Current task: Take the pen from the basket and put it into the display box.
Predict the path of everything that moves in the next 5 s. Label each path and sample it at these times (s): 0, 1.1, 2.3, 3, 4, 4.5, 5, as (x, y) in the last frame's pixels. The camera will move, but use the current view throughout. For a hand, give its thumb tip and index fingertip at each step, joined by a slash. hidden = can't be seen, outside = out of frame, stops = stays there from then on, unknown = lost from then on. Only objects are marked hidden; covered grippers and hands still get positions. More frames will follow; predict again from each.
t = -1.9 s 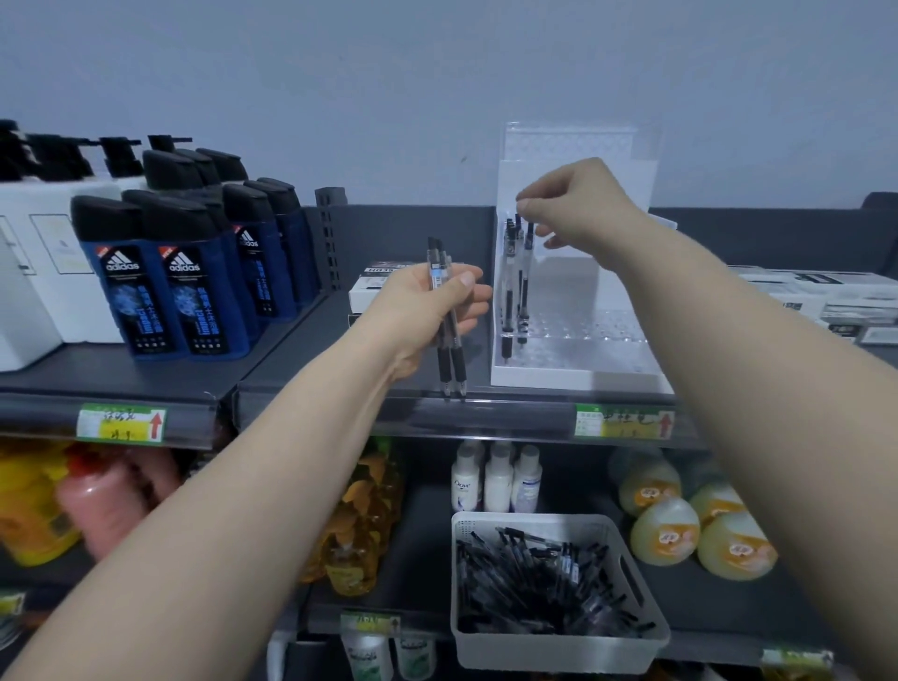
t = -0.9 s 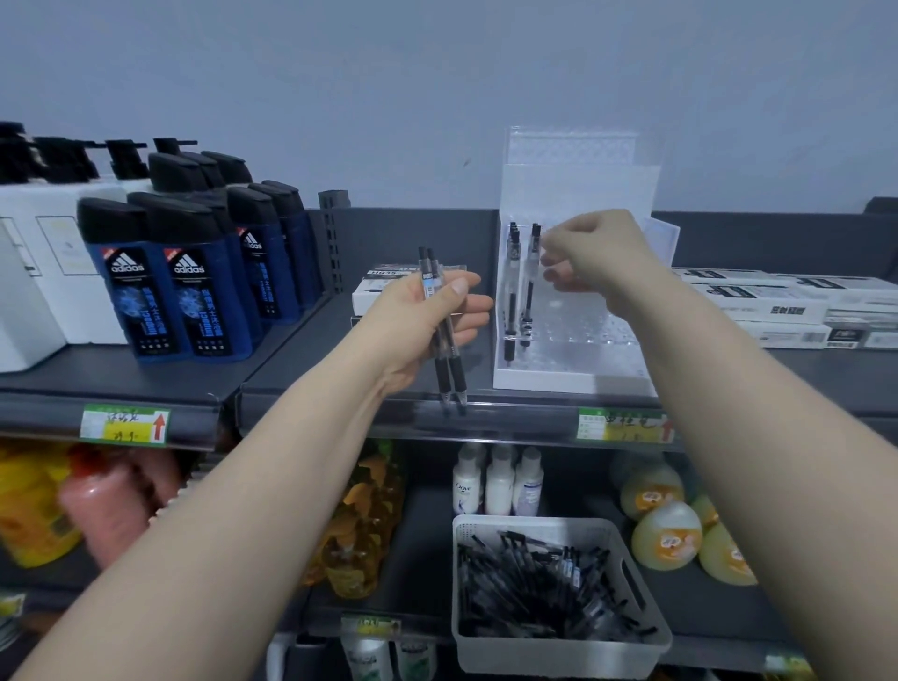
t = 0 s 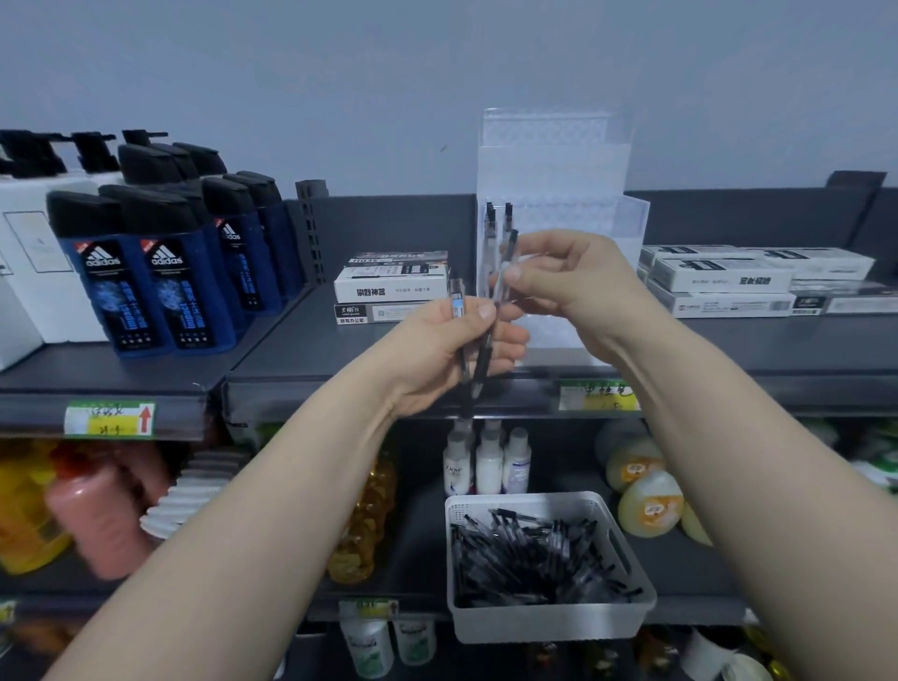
black gel pen: (494, 312) (506, 268) (506, 267) hidden hidden hidden hidden
black gel pen: (462, 344) (435, 312) (520, 250) (508, 274) hidden hidden hidden
left hand: (492, 307)/(517, 314) (455, 270)/(474, 267) (487, 315)/(480, 299) (478, 327)/(469, 288) (489, 572)/(499, 532) (487, 566)/(495, 541) (484, 554)/(496, 529)
right hand: (502, 272)/(509, 251) (501, 249)/(510, 233) (512, 225)/(523, 218) (532, 298)/(556, 257) (571, 556)/(556, 513) (562, 554)/(528, 535) (544, 538)/(535, 540)

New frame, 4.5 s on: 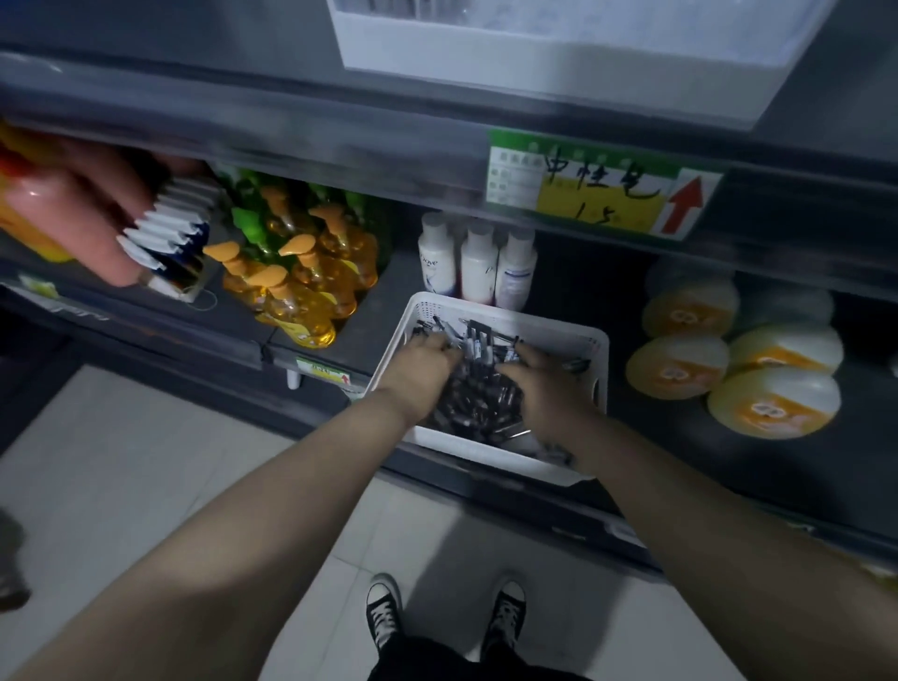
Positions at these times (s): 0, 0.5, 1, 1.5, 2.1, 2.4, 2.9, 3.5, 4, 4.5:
bunch of black gel pens: hidden hidden hidden (391, 346) (311, 351) (303, 342) (334, 365) (352, 360) (384, 309) (364, 322)
left hand: (435, 375)/(458, 352) (426, 364)/(455, 342) (433, 338)/(434, 312) (410, 334)/(430, 335) (325, 321)/(342, 328) (316, 306)/(323, 325) (351, 356)/(354, 374) (351, 367)/(364, 386) (274, 328)/(350, 315) (335, 299)/(344, 319)
right hand: (526, 388)/(496, 357) (510, 366)/(503, 364) (567, 362)/(544, 337) (456, 362)/(444, 383) (311, 357)/(326, 386) (301, 352)/(339, 385) (328, 305)/(342, 300) (375, 280)/(370, 284) (447, 264)/(437, 281) (393, 295)/(382, 292)

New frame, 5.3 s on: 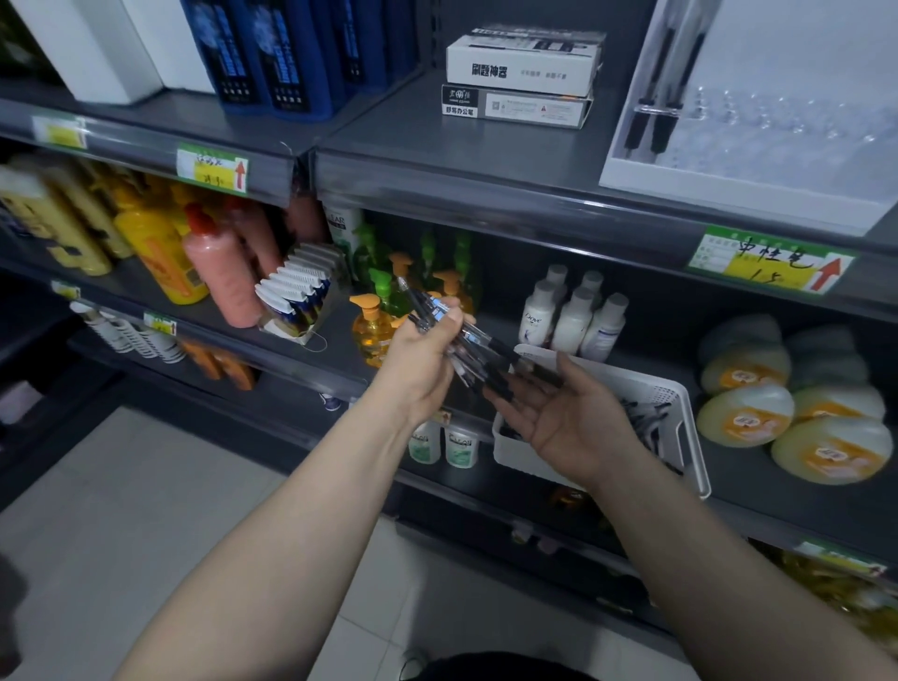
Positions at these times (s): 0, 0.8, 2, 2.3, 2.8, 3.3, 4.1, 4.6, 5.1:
bunch of black gel pens: (460, 341) (430, 342) (414, 349) (423, 348) (451, 336) (524, 246) (605, 59) (610, 74) (615, 99)
left hand: (458, 311)/(462, 303) (431, 301)/(434, 287) (423, 308)/(440, 307) (425, 312)/(441, 304) (471, 286)/(484, 284) (573, 187)/(588, 186) outside outside (689, 6)/(710, 7)
right hand: (546, 351)/(512, 366) (494, 357)/(479, 363) (495, 362)/(490, 366) (477, 381)/(469, 397) (488, 266)/(469, 263) (572, 120)/(590, 133) outside outside outside

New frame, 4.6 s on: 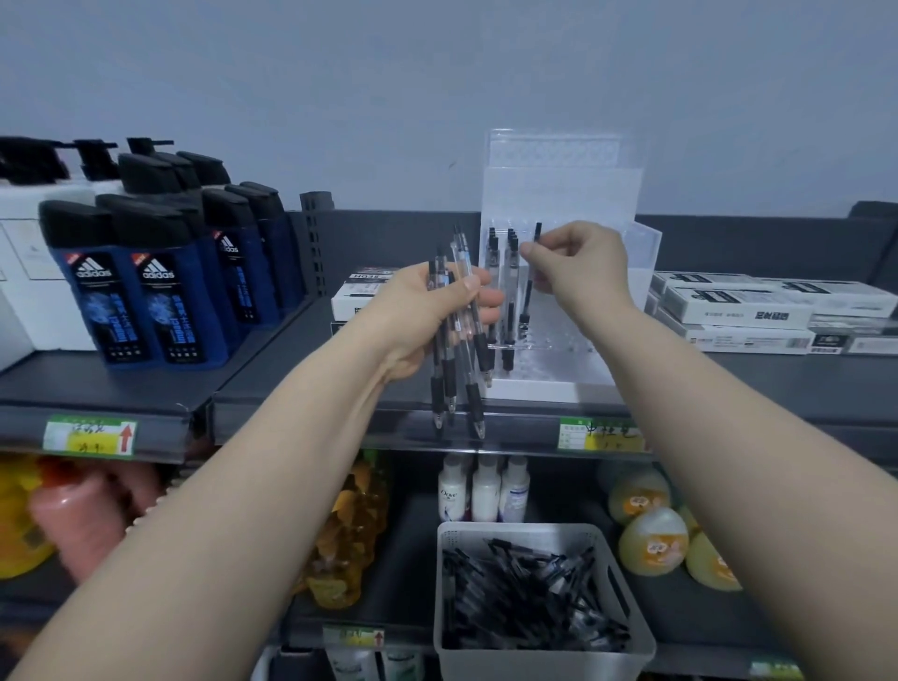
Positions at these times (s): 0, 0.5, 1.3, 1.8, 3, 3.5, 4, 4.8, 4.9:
bunch of black gel pens: (459, 334) (467, 355) (456, 357) (463, 364) (444, 363) (428, 355) (437, 357) (437, 373) (435, 371)
black gel pen: hidden hidden (554, 250) (533, 284) (528, 290) (528, 290) hidden hidden hidden
black gel pen: hidden hidden hidden hidden (496, 371) (547, 258) (530, 294) (506, 298) (506, 298)
left hand: (477, 279)/(488, 281) (496, 302)/(509, 300) (483, 295)/(494, 298) (490, 297)/(501, 301) (467, 303)/(481, 293) (444, 293)/(460, 285) (458, 300)/(472, 293) (448, 304)/(475, 308) (453, 305)/(469, 303)
right hand: (521, 245)/(537, 248) (511, 237)/(508, 247) (567, 214)/(562, 199) (533, 259)/(537, 253) (497, 369)/(497, 364) (533, 267)/(546, 260) (516, 303)/(535, 306) (436, 420)/(438, 419) (439, 417)/(441, 420)

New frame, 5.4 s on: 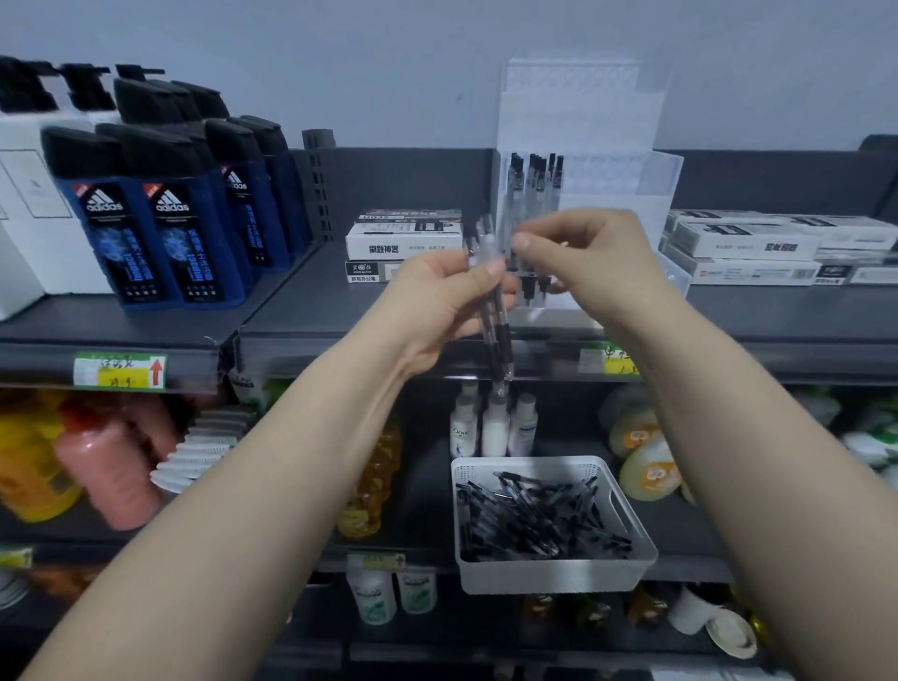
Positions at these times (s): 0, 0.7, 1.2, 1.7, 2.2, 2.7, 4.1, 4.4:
black gel pen: hidden (588, 184) (557, 226) (557, 226) (554, 229) hidden hidden hidden
black gel pen: hidden (498, 296) (497, 304) (511, 312) (509, 299) (575, 232) (567, 214) (573, 209)
left hand: (503, 265)/(509, 265) (514, 248)/(516, 242) (513, 256)/(518, 251) (525, 267)/(504, 256) (532, 272)/(497, 252) (560, 259)/(538, 241) (520, 270)/(498, 255) (524, 352)/(510, 295)
right hand: (513, 237)/(516, 237) (592, 151)/(595, 145) (555, 201)/(566, 190) (560, 194)/(569, 194) (574, 191)/(574, 184) (578, 197)/(588, 180) (559, 206)/(568, 200) (591, 327)/(602, 279)

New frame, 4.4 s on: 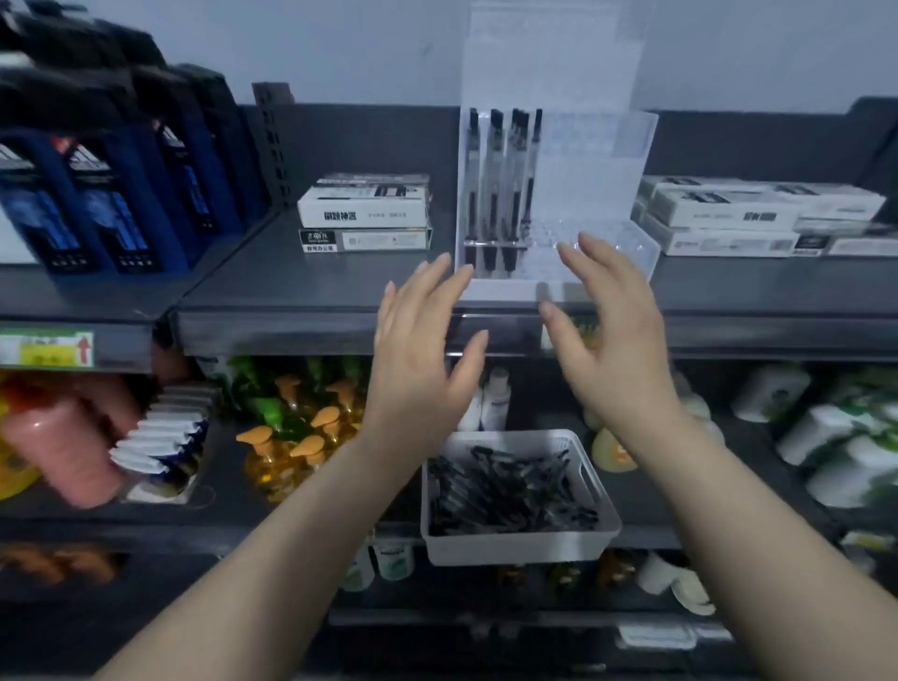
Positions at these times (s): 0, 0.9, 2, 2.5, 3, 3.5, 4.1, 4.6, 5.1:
bunch of black gel pens: hidden hidden hidden (476, 469) (448, 512) (386, 555) (375, 536) (392, 531) (404, 472)
small bunch of black gel pens: hidden hidden (527, 425) (533, 449) (468, 434) (417, 451) (427, 456) (433, 437) (479, 416)
left hand: (477, 329)/(463, 267) (465, 505)/(465, 462) (459, 477)/(475, 443) (488, 491)/(502, 492) (462, 521)/(475, 525) (411, 566)/(422, 563) (385, 555)/(392, 559) (399, 558)/(399, 566) (345, 464)/(398, 456)
right hand: (551, 302)/(564, 250) (529, 489)/(528, 451) (531, 437)/(518, 436) (518, 437)/(505, 441) (456, 457)/(444, 456) (398, 472)/(392, 486) (393, 480)/(400, 489) (396, 485)/(394, 475) (419, 448)/(419, 446)

